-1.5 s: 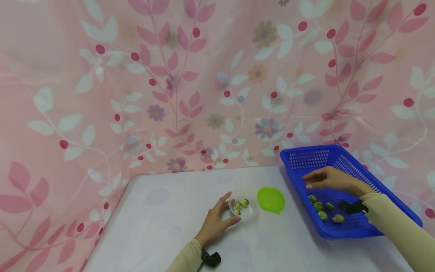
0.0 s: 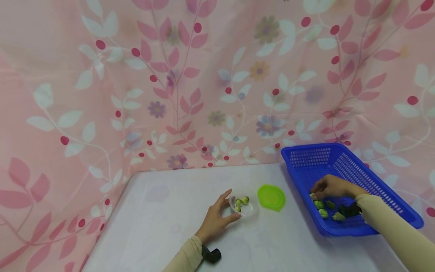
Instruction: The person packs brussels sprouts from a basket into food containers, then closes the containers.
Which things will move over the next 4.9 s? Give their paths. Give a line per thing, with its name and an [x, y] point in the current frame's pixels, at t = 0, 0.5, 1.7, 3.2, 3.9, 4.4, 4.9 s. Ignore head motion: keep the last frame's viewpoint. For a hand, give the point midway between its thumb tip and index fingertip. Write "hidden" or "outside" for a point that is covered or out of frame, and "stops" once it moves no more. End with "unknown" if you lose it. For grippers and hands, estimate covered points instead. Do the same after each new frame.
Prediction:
pale green brussels sprout: [313, 196] [311, 191] [305, 173] [280, 182] [260, 192] [248, 199] [249, 202]
right hand: [313, 198] [312, 192] [305, 174] [279, 184] [260, 193] [247, 201] [247, 204]

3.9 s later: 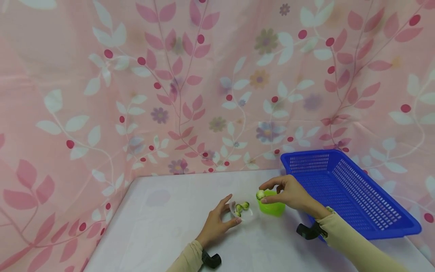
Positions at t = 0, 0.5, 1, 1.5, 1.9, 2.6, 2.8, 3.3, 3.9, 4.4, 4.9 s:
pale green brussels sprout: [260, 195] [249, 203] [249, 205] [248, 207] [247, 209] stops
right hand: [260, 197] [247, 205] [247, 208] [245, 209] [246, 213] [247, 212] [246, 212] [247, 213] [246, 212] [257, 201] [289, 186]

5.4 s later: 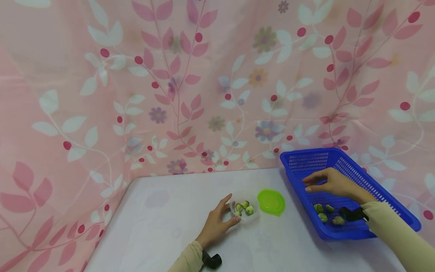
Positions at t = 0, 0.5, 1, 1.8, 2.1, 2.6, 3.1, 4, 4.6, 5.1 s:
green brussels sprout: [319, 208] [319, 208] [319, 208] hidden hidden [307, 193] [309, 182] [302, 179] [288, 181] [272, 190]
right hand: [304, 188] [308, 201] [311, 207] [312, 209] [313, 209] [305, 196] [307, 184] [301, 180] [286, 183] [270, 192]

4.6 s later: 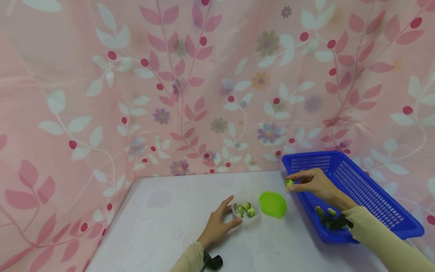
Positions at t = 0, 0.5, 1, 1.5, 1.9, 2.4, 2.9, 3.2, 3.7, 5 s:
green brussels sprout: [290, 183] [273, 191] [260, 194] [250, 200] [247, 205] [246, 207] stops
right hand: [288, 185] [272, 193] [258, 195] [247, 201] [245, 205] [242, 208] [243, 210] [243, 210] [242, 213] [246, 214]

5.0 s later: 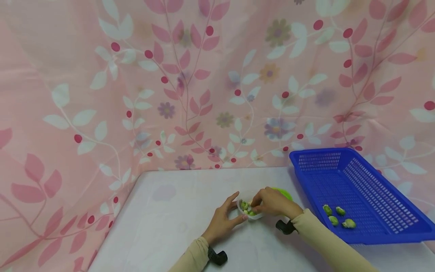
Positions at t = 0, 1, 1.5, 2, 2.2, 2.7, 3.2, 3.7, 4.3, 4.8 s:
green brussels sprout: [328, 210] [328, 210] [328, 210] [328, 210] [328, 210] [328, 210] [328, 210] [328, 210] [323, 201] [320, 192]
right hand: [251, 212] [267, 192] [300, 178] [318, 191] [321, 201] [325, 210] [326, 211] [327, 212] [321, 203] [318, 193]

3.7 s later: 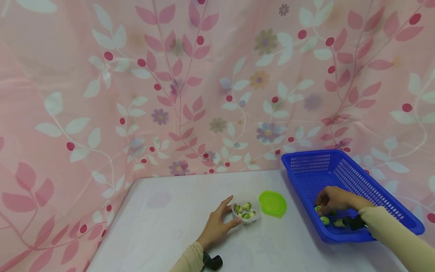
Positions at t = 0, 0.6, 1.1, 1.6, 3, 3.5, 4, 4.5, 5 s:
green brussels sprout: [319, 209] [314, 201] [310, 192] [306, 182] [278, 185] [265, 192] [252, 199] [251, 203] [250, 205]
right hand: [318, 212] [312, 204] [309, 193] [307, 182] [277, 185] [262, 193] [250, 200] [248, 205] [247, 206]

